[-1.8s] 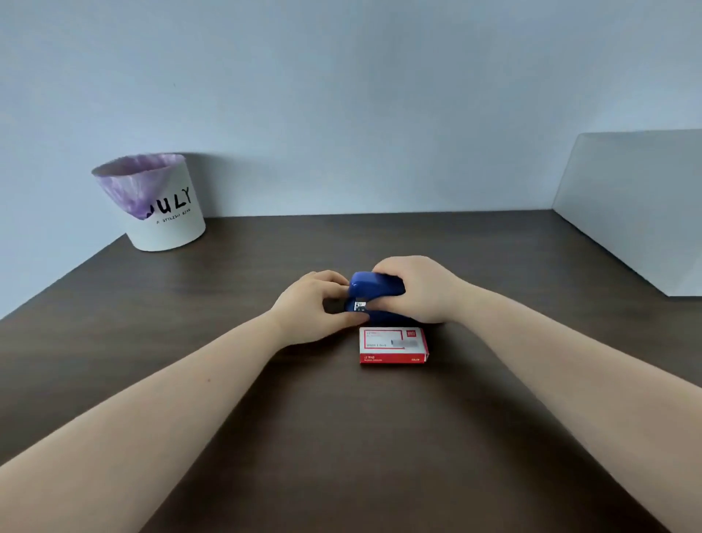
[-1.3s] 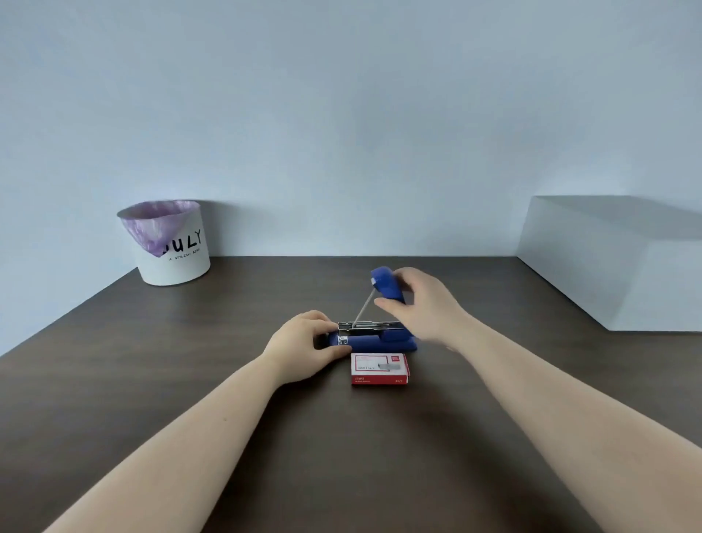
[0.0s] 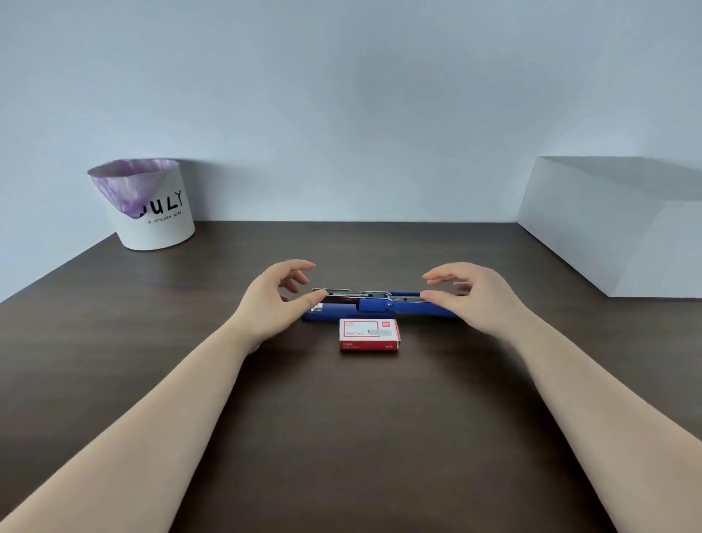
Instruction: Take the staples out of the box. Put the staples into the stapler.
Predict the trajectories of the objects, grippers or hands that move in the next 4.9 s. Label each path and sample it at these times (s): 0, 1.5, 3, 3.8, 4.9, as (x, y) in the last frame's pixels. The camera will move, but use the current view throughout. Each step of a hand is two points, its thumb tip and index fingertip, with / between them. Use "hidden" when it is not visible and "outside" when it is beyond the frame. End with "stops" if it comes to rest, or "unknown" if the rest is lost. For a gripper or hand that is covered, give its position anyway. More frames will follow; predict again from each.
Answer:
red and white staple box: (369, 334) (351, 328) (345, 325) (351, 333) (359, 339)
silver strip of staples: hidden (385, 337) (379, 337) (404, 318) (399, 298)
left hand: (322, 290)/(317, 264) (341, 339)/(340, 311) (336, 344)/(332, 313) (341, 348)/(340, 319) (310, 282)/(312, 289)
right hand: (423, 294)/(421, 277) (411, 349)/(408, 325) (386, 335)/(380, 337) (416, 330)/(414, 323) (412, 310)/(409, 304)

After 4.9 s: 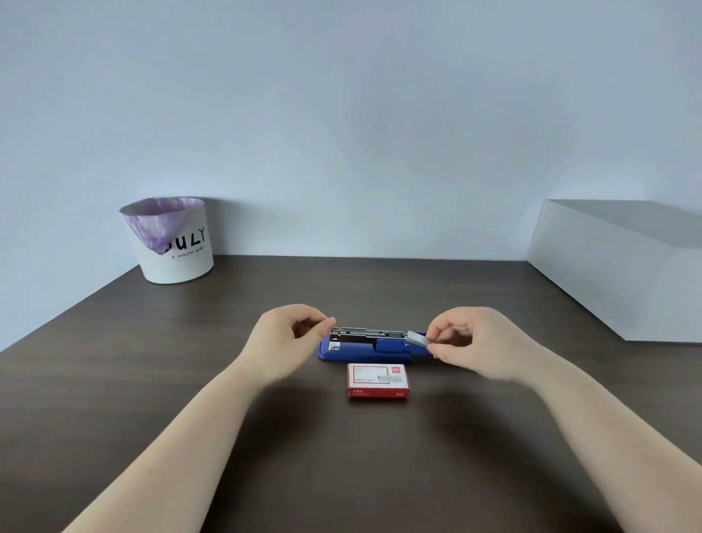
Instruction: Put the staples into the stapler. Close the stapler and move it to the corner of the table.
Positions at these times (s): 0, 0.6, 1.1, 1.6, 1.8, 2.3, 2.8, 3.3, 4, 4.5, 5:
blue stapler: (378, 346) (378, 346) (378, 346) (378, 346) (378, 346) (378, 346) (378, 347) (390, 346) (385, 343) (358, 339) (364, 339)
silver strip of staples: (418, 340) (383, 331) (374, 331) (363, 334) hidden hidden hidden hidden hidden hidden hidden
left hand: (330, 322)/(332, 329) (318, 330)/(324, 329) (322, 331)/(329, 328) (324, 332)/(331, 329) (324, 332)/(332, 329) (324, 335)/(331, 330) (314, 357)/(339, 332) (332, 355)/(343, 335) stops
right hand: (431, 352)/(428, 347) (396, 333)/(391, 332) (388, 333)/(383, 333) (373, 331)/(370, 332) (368, 332)/(366, 332) (374, 333)/(356, 337) (403, 332)/(391, 321) (448, 354)/(447, 344) (405, 294)/(407, 247) (356, 339)/(350, 322) (386, 333)/(382, 311)

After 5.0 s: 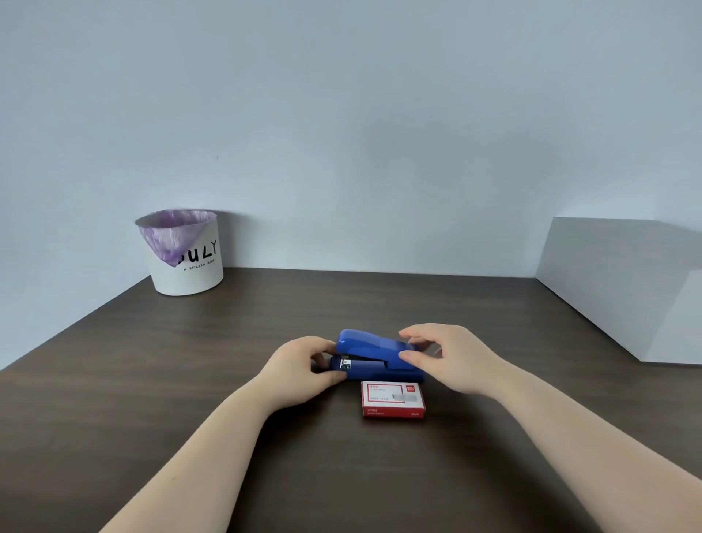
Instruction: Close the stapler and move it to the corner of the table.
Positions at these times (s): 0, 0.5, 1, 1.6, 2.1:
blue stapler: (377, 356) (380, 356) (432, 332) (549, 288) (554, 279)
left hand: (344, 370)/(350, 348) (325, 357)/(337, 344) (343, 312)/(341, 325) (457, 304)/(453, 311) (479, 304)/(474, 308)
right hand: (401, 351)/(396, 327) (405, 354)/(399, 338) (442, 338)/(451, 339) (555, 298)/(561, 303) (567, 297)/(566, 289)

